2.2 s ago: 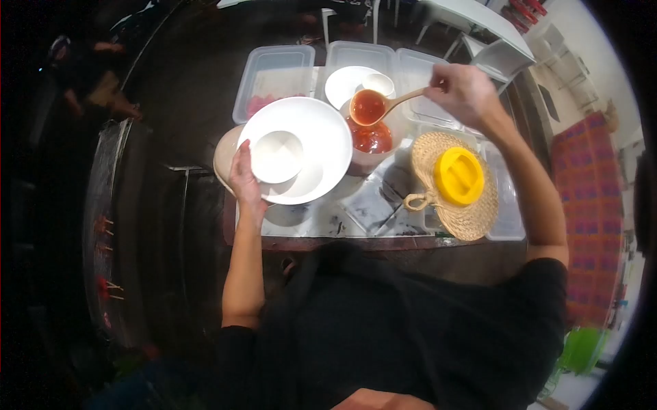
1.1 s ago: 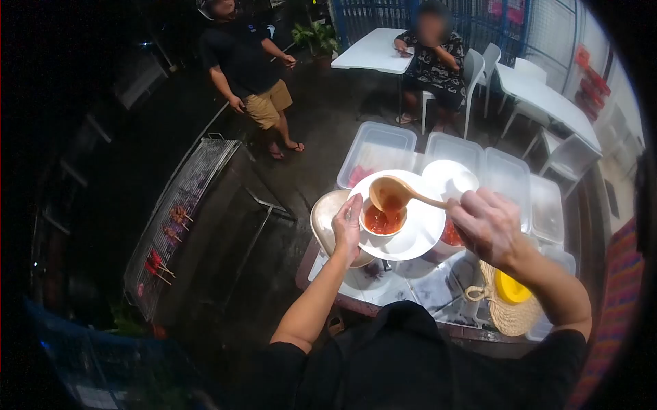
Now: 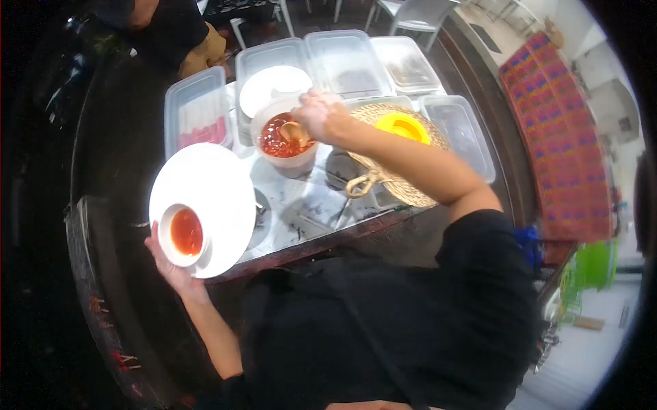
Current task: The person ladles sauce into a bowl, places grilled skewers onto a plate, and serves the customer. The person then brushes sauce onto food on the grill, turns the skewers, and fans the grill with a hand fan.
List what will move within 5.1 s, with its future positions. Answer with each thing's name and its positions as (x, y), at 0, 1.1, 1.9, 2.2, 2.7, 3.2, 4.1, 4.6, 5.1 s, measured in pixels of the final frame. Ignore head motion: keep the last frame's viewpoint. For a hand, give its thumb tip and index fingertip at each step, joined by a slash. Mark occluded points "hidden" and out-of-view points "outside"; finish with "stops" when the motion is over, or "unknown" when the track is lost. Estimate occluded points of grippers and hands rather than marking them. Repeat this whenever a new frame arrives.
white plate: (202, 209) (176, 315) outside outside (131, 405) (127, 404) (134, 407) stops
small white bowl: (184, 234) (175, 343) outside outside outside stops
yellow jar lid: (402, 129) (288, 134) (323, 115) stops
bunch of grilled meat skewers: (99, 309) (99, 309) (99, 309) (99, 309) (99, 309) (93, 311) (96, 311) (94, 331) (131, 393)
left hand: (148, 242)/(160, 219) (156, 363)/(153, 337) outside outside outside outside outside stops
right hand: (307, 122)/(302, 117) (276, 142)/(269, 133) (110, 337)/(105, 335) (112, 360)/(109, 357) (98, 330)/(98, 325) (96, 330)/(96, 327) (99, 330)/(101, 325) (98, 349)/(99, 349) (113, 393)/(116, 393)

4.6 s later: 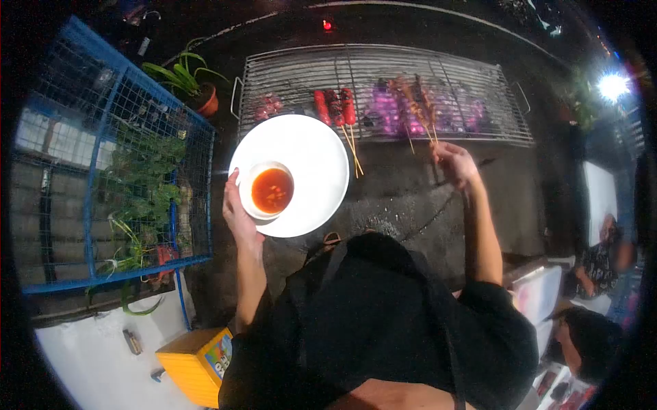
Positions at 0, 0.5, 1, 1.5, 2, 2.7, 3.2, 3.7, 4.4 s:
white plate: (289, 175) (291, 168) (277, 173) (265, 177) (265, 172) (263, 172) (253, 167) (254, 165) (258, 163)
small white bowl: (269, 190) (274, 181) (259, 189) (248, 192) (249, 184) (244, 183) (233, 181) (233, 179) (236, 176)
bunch of grilled meat skewers: (419, 102) (307, 144) (290, 160) (278, 162) (288, 157) (291, 161) (281, 158) stops
bunch of hot dog skewers: (342, 107) (342, 107) (342, 107) (343, 104) (335, 94) (297, 149) (279, 147) stops
grilled meat skewer: (400, 111) (400, 111) (400, 111) (400, 111) (400, 111) (400, 111) (400, 111) (400, 111) (397, 97)
left hand: (227, 185)/(239, 171) (234, 177)/(248, 170) (221, 188)/(235, 181) (211, 193)/(225, 184) (212, 181)/(225, 177) (210, 174)/(223, 174) (198, 173)/(217, 171) (198, 172)/(216, 168) (201, 168)/(220, 165)
right hand: (437, 149)/(432, 147) (372, 175)/(368, 180) (356, 135)/(369, 145) (348, 147)/(353, 150) (366, 143)/(364, 139) (307, 176)/(321, 173) (326, 145)/(331, 141) (369, 120)/(377, 117) (397, 135)/(402, 134)

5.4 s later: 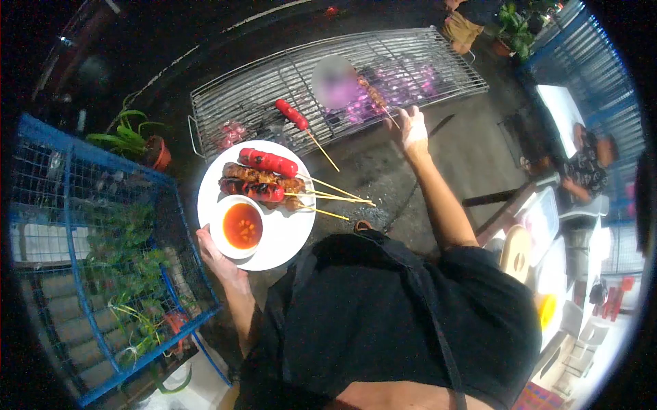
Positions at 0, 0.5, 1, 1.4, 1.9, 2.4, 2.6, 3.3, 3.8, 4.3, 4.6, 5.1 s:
white plate: (257, 205) (264, 194) (322, 176) (430, 182) (501, 145) (535, 125) (544, 119) (552, 117) (558, 116) (559, 126) (559, 126) hidden
small white bowl: (239, 227) (243, 212) (294, 184) (416, 176) (498, 134) (534, 116) (544, 111) (552, 110) (559, 111) (560, 121) (560, 121) hidden
bunch of grilled meat skewers: (267, 187) (281, 175) (373, 174) (484, 194) (538, 143) (562, 121) (568, 115) (570, 109) (579, 107) hidden hidden hidden
bunch of hot dog skewers: (261, 175) (273, 163) (338, 154) (447, 173) (510, 154) (539, 138) (547, 131) (553, 125) (557, 121) (561, 135) (561, 135) hidden
left hand: (196, 233)/(215, 219) (202, 213)/(221, 205) (294, 169)/(306, 156) (457, 158)/(449, 147) (522, 105)/(515, 110) (554, 92)/(548, 96) (559, 85)/(555, 92) (562, 94)/(562, 96) (573, 95)/(571, 95) (587, 91)/(584, 89) (598, 122)/(591, 116) (579, 136)/(571, 133)
right hand: (393, 114)/(399, 111) (347, 140)/(350, 139) (430, 192)/(415, 180) (505, 219)/(500, 209) (549, 168)/(546, 164) (568, 137)/(566, 135) (575, 129)/(573, 127) (575, 119)/(573, 121) (584, 117)/(582, 117) (589, 114)/(590, 113) (580, 106)/(577, 108) (562, 118)/(561, 119)

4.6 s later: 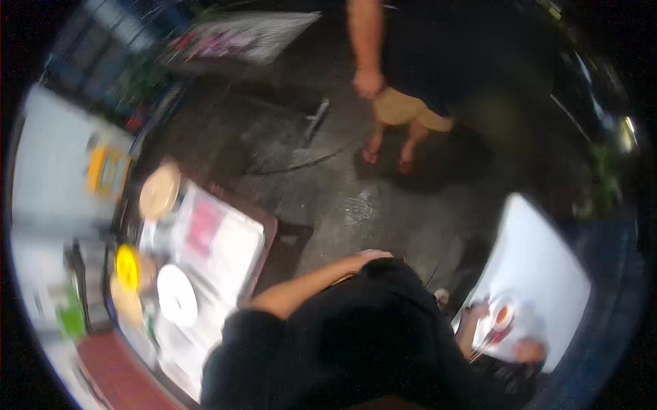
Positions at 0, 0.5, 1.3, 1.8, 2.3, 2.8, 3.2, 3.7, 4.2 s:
red hot dog skewer: (245, 107) (245, 107) (245, 107) (245, 107) (244, 121) stops
grilled meat skewer: (274, 114) (274, 114) (274, 114) (274, 114) (270, 128) (264, 124) (268, 127) stops
left hand: (385, 272)/(392, 260) (490, 339)/(487, 326) (289, 241)/(292, 242) (198, 141)/(201, 141) (229, 141)/(233, 140) (221, 140)/(224, 140) (216, 147)/(221, 147) (215, 181)/(214, 179) (220, 176)/(223, 175)
right hand: (486, 288)/(486, 289) (521, 316)/(521, 318) (296, 237)/(297, 234) (217, 140)/(221, 141) (250, 144)/(252, 145) stops

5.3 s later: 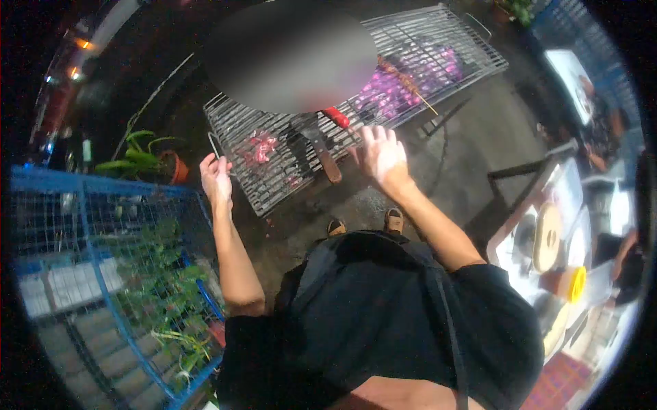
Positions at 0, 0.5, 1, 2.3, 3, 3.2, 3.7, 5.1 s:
red hot dog skewer: (335, 115) (347, 93) hidden (562, 352) (579, 344) (568, 340) (550, 318) hidden
white plate: hidden hidden hidden (582, 235) (596, 240) (581, 266) (538, 304) (553, 314)
small white bowl: hidden hidden hidden (587, 250) (605, 256) (584, 284) (536, 314) hidden
left hand: (223, 157)/(214, 155) (217, 145)/(227, 135) (472, 137)/(461, 120) (580, 244)/(580, 240) (596, 251)/(597, 245) (582, 281)/(583, 276) (536, 311)/(537, 305) outside
right hand: (354, 150)/(366, 128) (392, 138)/(393, 134) (554, 270)/(554, 263) (552, 352)/(550, 352) (562, 361)/(563, 357) (552, 364)/(553, 361) (541, 345)/(540, 342) (489, 244)/(488, 236)

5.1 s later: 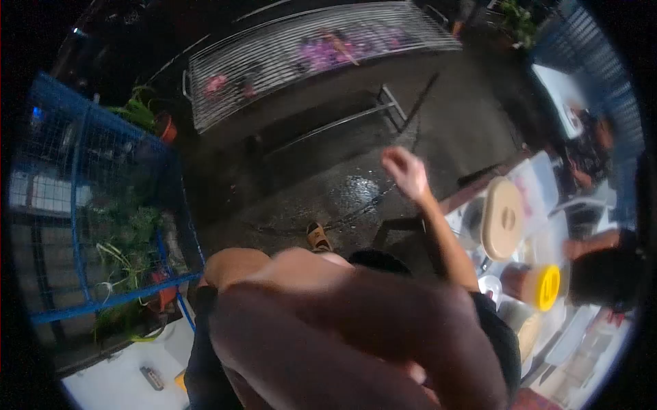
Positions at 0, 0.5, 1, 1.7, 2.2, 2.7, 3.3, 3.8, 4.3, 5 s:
grilled meat skewer: (339, 45) (315, 14) (287, 53) stops
wooden-handled metal scraper: (249, 82) (249, 82) (249, 82) (239, 127) (427, 60) (392, 57) (382, 49) (372, 46) (372, 46) (383, 78)
metal grill grate: (318, 56) (318, 56) (318, 56) (270, 94) (261, 80) (258, 73) (258, 72) (260, 71) (261, 72) (252, 76)
left hand: (406, 347)/(434, 346) (237, 54)/(235, 39) (188, 68)/(185, 69) (144, 152)/(148, 150) (119, 137)/(124, 130) (110, 132)/(115, 123) (110, 129)/(114, 120) (107, 129)/(111, 122) (108, 130)/(112, 121) (111, 135)/(115, 126)
right hand: (389, 161)/(389, 155) (350, 53)/(357, 52) (332, 42)/(347, 43) (220, 132)/(235, 108) (428, 63)/(436, 62) (392, 62)/(400, 58) (386, 53)/(392, 51) (374, 45)/(381, 41) (382, 52)/(388, 42) (403, 87)/(404, 71)

